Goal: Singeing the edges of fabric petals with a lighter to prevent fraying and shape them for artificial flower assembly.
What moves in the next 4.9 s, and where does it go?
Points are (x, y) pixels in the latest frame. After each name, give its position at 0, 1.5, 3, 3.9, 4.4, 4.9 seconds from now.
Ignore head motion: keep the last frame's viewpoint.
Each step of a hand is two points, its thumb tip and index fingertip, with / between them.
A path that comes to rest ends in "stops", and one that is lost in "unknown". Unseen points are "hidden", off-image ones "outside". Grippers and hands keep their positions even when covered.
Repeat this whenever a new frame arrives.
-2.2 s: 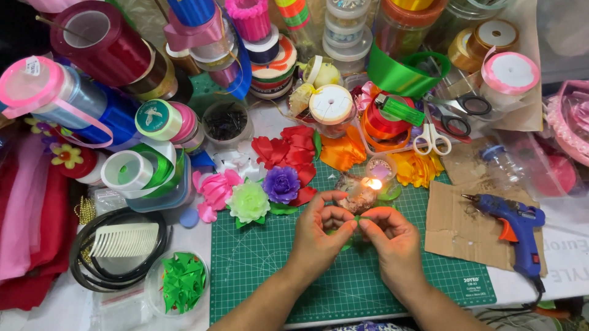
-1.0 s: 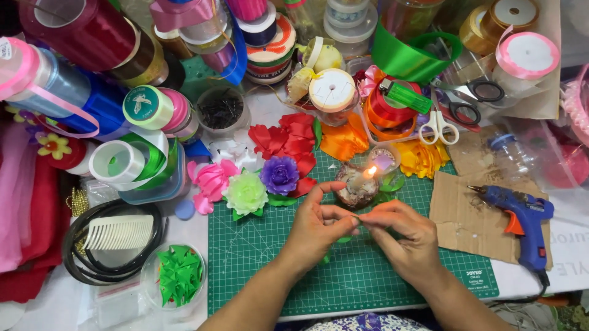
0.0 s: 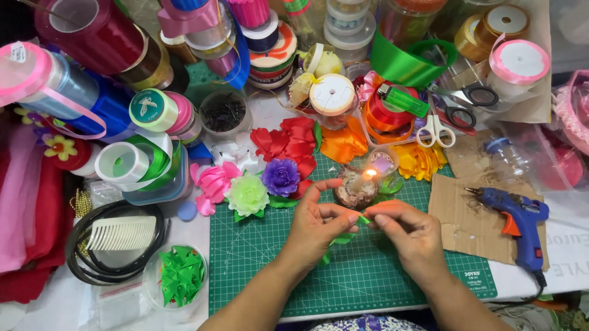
small green fabric petal: (364, 220) (363, 218) (389, 170) (387, 166) (383, 167) (378, 172)
left hand: (357, 217)/(344, 184) (361, 220)/(345, 183) (340, 206)/(315, 172) stops
right hand: (378, 218)/(367, 213) (360, 224)/(362, 230) (390, 174)/(394, 178) (389, 167)/(392, 178) (384, 170)/(386, 179) (379, 177)/(383, 183)

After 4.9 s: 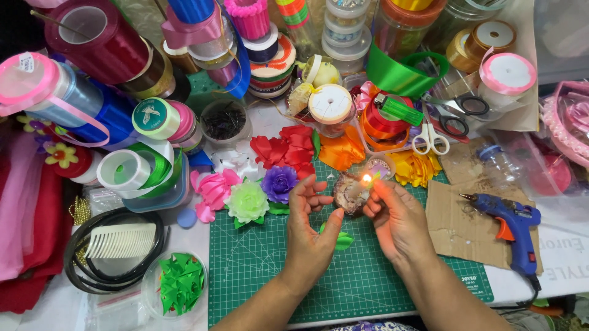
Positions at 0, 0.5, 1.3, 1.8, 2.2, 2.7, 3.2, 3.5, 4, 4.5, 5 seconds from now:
small green fabric petal: (375, 178) (366, 191) (356, 220) (354, 216) (356, 219) (395, 210) hidden hidden hidden hidden hidden
left hand: (340, 212)/(316, 179) (338, 213)/(316, 179) (352, 219)/(334, 188) (349, 213)/(332, 187) (354, 220)/(341, 192) (348, 214)/(340, 192) (392, 248)/(387, 230) (411, 254)/(408, 251) (411, 278)/(417, 270) (387, 274)/(404, 256) (294, 230)/(304, 235)
right hand: (375, 183)/(379, 190) (370, 193)/(373, 197) (354, 224)/(357, 231) (358, 224)/(357, 221) (359, 226)/(359, 228) (406, 212)/(404, 207) (418, 239)/(398, 224) (403, 271)/(388, 252) (389, 290)/(375, 257) (389, 317)/(371, 257) (376, 278)/(383, 284)

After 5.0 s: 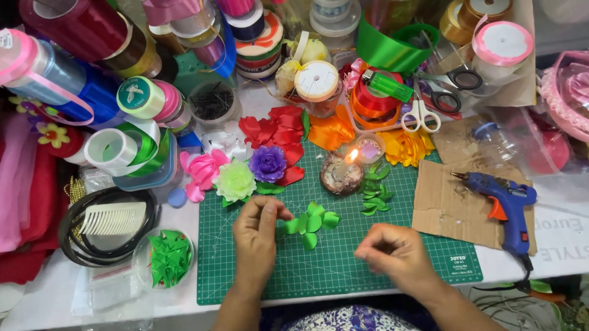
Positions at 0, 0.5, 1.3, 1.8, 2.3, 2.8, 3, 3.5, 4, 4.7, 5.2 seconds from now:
small green fabric petal: (269, 188) (269, 188) (269, 188) (269, 188) hidden hidden hidden (339, 205) (340, 196) (346, 186) (346, 187)
pile of flat green fabric petals: (310, 222) (307, 222) (312, 217) (300, 200) (300, 193) (311, 194) stops
left hand: (274, 204)/(284, 209) (311, 250)/(293, 218) (292, 247)/(285, 225) (292, 234)/(288, 212) (290, 199)/(281, 191) (290, 197)/(282, 193) (286, 196)/(282, 195) (338, 212)/(338, 199) (337, 199)/(332, 186) (345, 193)/(340, 181) (344, 192)/(341, 181)
right hand: (356, 252)/(364, 258) (327, 236)/(315, 222) (341, 311)/(320, 269) (316, 265)/(298, 224) (305, 254)/(291, 227) (323, 214)/(311, 226) (330, 214)/(307, 217) (356, 194)/(345, 198) (344, 203)/(342, 182) (356, 190)/(358, 185) (350, 198)/(348, 180)

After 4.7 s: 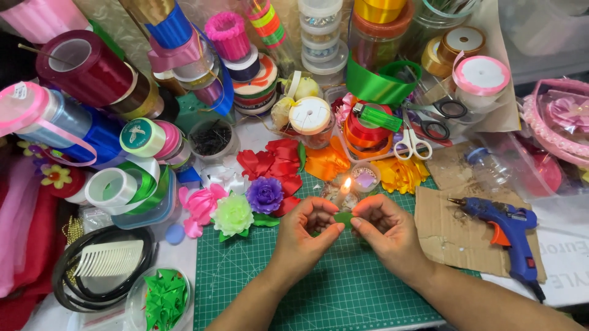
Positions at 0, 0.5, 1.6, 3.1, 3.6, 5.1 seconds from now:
left hand: (343, 225)/(337, 213) (341, 224)/(338, 213) (343, 224)/(342, 209) (336, 219)/(336, 221) (344, 225)/(343, 226) (347, 228)/(344, 231)
right hand: (353, 221)/(355, 216) (348, 230)/(345, 211) (347, 224)/(341, 216) (348, 221)/(346, 219) (349, 220)/(350, 222) (350, 218)/(351, 225)

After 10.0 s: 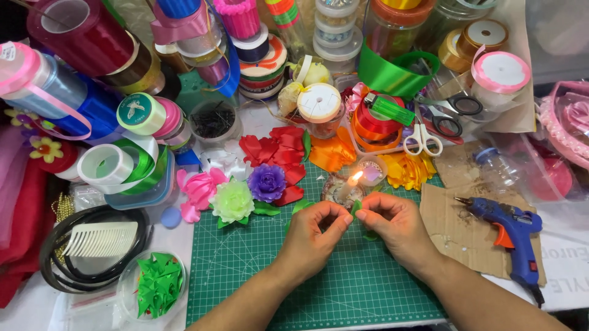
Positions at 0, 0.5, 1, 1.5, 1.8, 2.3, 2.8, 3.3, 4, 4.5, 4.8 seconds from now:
small green fabric petal: (355, 208) (377, 186) (377, 172) (373, 170) (370, 171) (368, 173) (363, 179) (358, 187) (353, 201) stops
left hand: (350, 217)/(350, 225) (333, 200)/(335, 205) (328, 197)/(330, 201) (328, 197)/(329, 201) (328, 196)/(328, 201) (328, 197)/(328, 201) (328, 196)/(328, 201) (329, 196)/(329, 201) (353, 218)/(346, 206) (345, 208)/(345, 209) (348, 210)/(350, 210)
right hand: (358, 212)/(360, 218) (378, 190)/(383, 199) (381, 172)/(383, 179) (375, 172)/(378, 180) (373, 174)/(375, 179) (369, 178)/(372, 185) (365, 181)/(368, 189) (361, 189)/(364, 199) (354, 205)/(358, 214) (350, 208)/(354, 216) (354, 211)/(354, 217)

